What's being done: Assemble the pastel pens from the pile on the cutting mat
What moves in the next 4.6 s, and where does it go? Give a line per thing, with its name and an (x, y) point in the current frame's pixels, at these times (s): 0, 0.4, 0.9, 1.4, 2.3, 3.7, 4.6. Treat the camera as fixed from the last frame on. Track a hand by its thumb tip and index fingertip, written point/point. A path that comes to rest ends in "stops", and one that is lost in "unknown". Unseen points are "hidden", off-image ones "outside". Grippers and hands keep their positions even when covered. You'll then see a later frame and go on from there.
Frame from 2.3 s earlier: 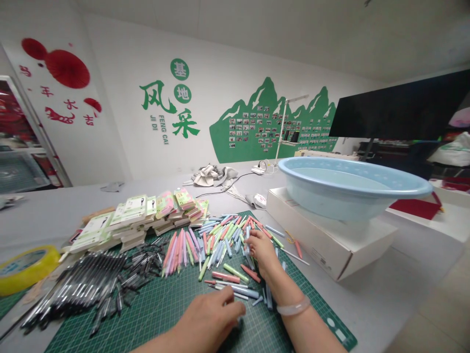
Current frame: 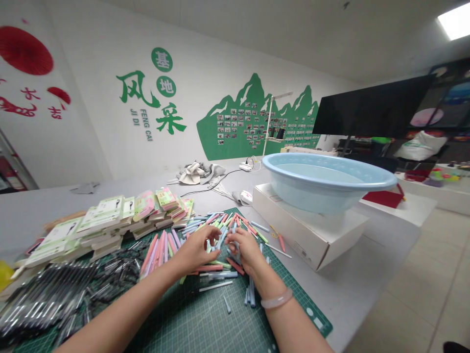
light blue pen barrel: (234, 231) (219, 241) (220, 242) (220, 243) (219, 243) (213, 248) (206, 256)
small light blue pen tip: (209, 245) (207, 248) (202, 246) (200, 246) (200, 247) (196, 248) (196, 249)
left hand: (217, 251)/(222, 236) (206, 259)/(211, 244) (199, 250)/(198, 248) (196, 249)/(195, 244) (196, 251)/(195, 245) (196, 250)/(197, 246) (196, 250)/(200, 245)
right hand: (227, 235)/(231, 236) (213, 243)/(214, 246) (209, 246)/(211, 244) (206, 247)/(209, 246) (207, 247)/(209, 248) (203, 247)/(205, 260) (193, 259)/(195, 267)

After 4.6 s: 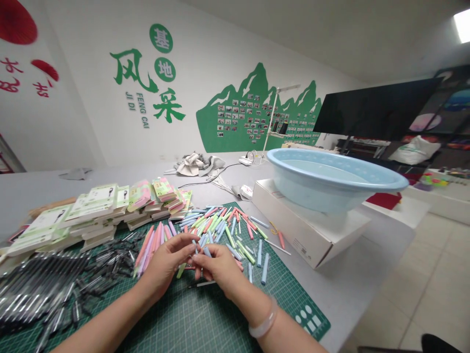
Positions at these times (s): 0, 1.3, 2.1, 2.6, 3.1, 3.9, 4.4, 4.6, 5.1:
light blue pen barrel: (206, 252) (248, 230) (248, 232) (247, 233) (232, 243) (236, 242) (233, 242) (232, 241) (223, 242)
left hand: (196, 245)/(199, 240) (198, 246)/(196, 241) (205, 265)/(208, 262) (204, 262)/(206, 258) (209, 272)/(216, 268) (209, 279)/(220, 277) (224, 322)/(236, 323) (222, 311)/(232, 312) (221, 312)/(231, 313)
right hand: (193, 255)/(194, 263) (244, 237)/(242, 236) (259, 239)/(257, 238) (246, 241)/(245, 239) (233, 253)/(229, 251) (236, 251)/(233, 248) (231, 251)/(234, 248) (232, 248)/(230, 246) (225, 245)/(217, 240)

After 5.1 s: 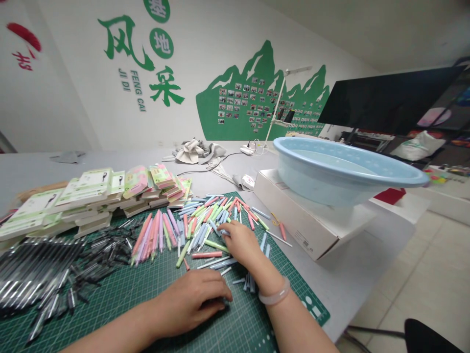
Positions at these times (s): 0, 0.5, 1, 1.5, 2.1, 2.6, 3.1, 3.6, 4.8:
light blue pen barrel: (224, 232) (225, 235) (228, 235) (218, 245) (217, 239) (220, 237) (218, 238) (215, 241) hidden
left hand: (222, 305)/(233, 305) (221, 304)/(232, 305) (223, 310)/(233, 310) (218, 296)/(226, 294) (198, 234)/(194, 234) (196, 234)/(196, 232) (200, 238)/(199, 230) (201, 238)/(199, 233) (190, 231)/(191, 226)
right hand: (226, 235)/(218, 230) (224, 237)/(216, 234) (228, 240)/(223, 235) (218, 251)/(212, 250) (199, 249)/(207, 242) (202, 246)/(210, 239) (202, 246)/(208, 239) (198, 250)/(204, 243) (234, 228)/(215, 222)

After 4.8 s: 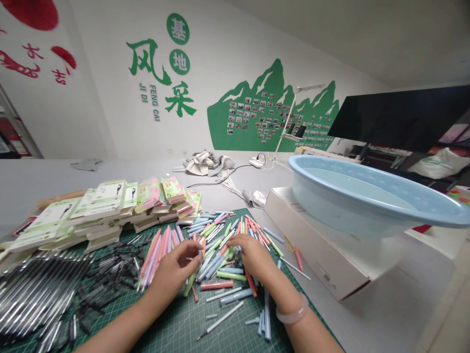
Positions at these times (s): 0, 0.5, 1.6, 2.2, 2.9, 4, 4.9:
light blue pen barrel: hidden hidden (231, 254) hidden hidden (217, 245) (222, 238)
left hand: (201, 257)/(202, 250) (202, 255)/(203, 249) (194, 242)/(193, 235) (195, 243)/(194, 236) (195, 244)/(195, 237) (187, 241)/(188, 234) (187, 241)/(189, 235)
right hand: (247, 254)/(227, 246) (237, 248)/(218, 236) (235, 256)/(218, 253) (222, 257)/(210, 258) (222, 260)/(206, 258) (219, 245)/(208, 246) (223, 239)/(211, 239)

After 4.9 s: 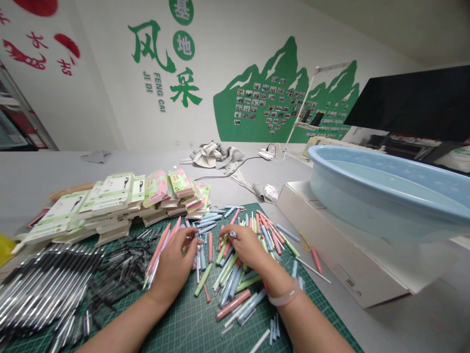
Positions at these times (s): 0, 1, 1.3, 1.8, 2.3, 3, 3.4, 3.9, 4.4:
light blue pen barrel: (234, 235) (239, 266) (240, 265) (238, 265) (247, 257) (257, 250) (255, 251) (251, 258) (245, 265)
white pen refill: (259, 341) (259, 341) (259, 341) (259, 341) (259, 341) (230, 352) (225, 301) (231, 232) (238, 231)
left hand: (197, 239)/(198, 232) (234, 239)/(231, 230) (236, 244)/(233, 236) (231, 247)/(231, 241) (229, 250)/(231, 231) outside/(225, 352) (237, 281)/(240, 277) (234, 228)/(238, 231) (244, 238)/(241, 251)
right hand: (235, 237)/(221, 236) (230, 266)/(224, 268) (235, 262)/(230, 259) (238, 257)/(235, 257) (249, 253)/(244, 248) (259, 244)/(255, 239) (257, 244)/(253, 239) (254, 252)/(250, 245) (248, 261)/(243, 248)

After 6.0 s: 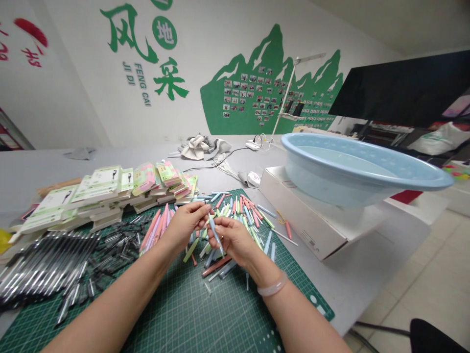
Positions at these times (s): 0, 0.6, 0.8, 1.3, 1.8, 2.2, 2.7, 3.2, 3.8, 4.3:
light blue pen barrel: (216, 234) (232, 223) (234, 219) (234, 220) (231, 223) (228, 225) (229, 225) (232, 222) (237, 221) (235, 220)
left hand: (213, 207)/(214, 214) (197, 200)/(199, 201) (193, 206)/(194, 208) (201, 206)/(203, 206) (206, 199)/(209, 195) (216, 193)/(217, 188) (221, 197)/(223, 194) (211, 206)/(214, 203) (213, 229)/(214, 228) (212, 224)/(208, 226)
right hand: (216, 227)/(211, 225) (231, 210)/(227, 216) (234, 208)/(231, 214) (234, 209)/(230, 214) (230, 211)/(226, 217) (227, 213)/(223, 219) (228, 212)/(223, 220) (232, 210)/(228, 217) (237, 208)/(233, 213) (235, 208)/(232, 214)

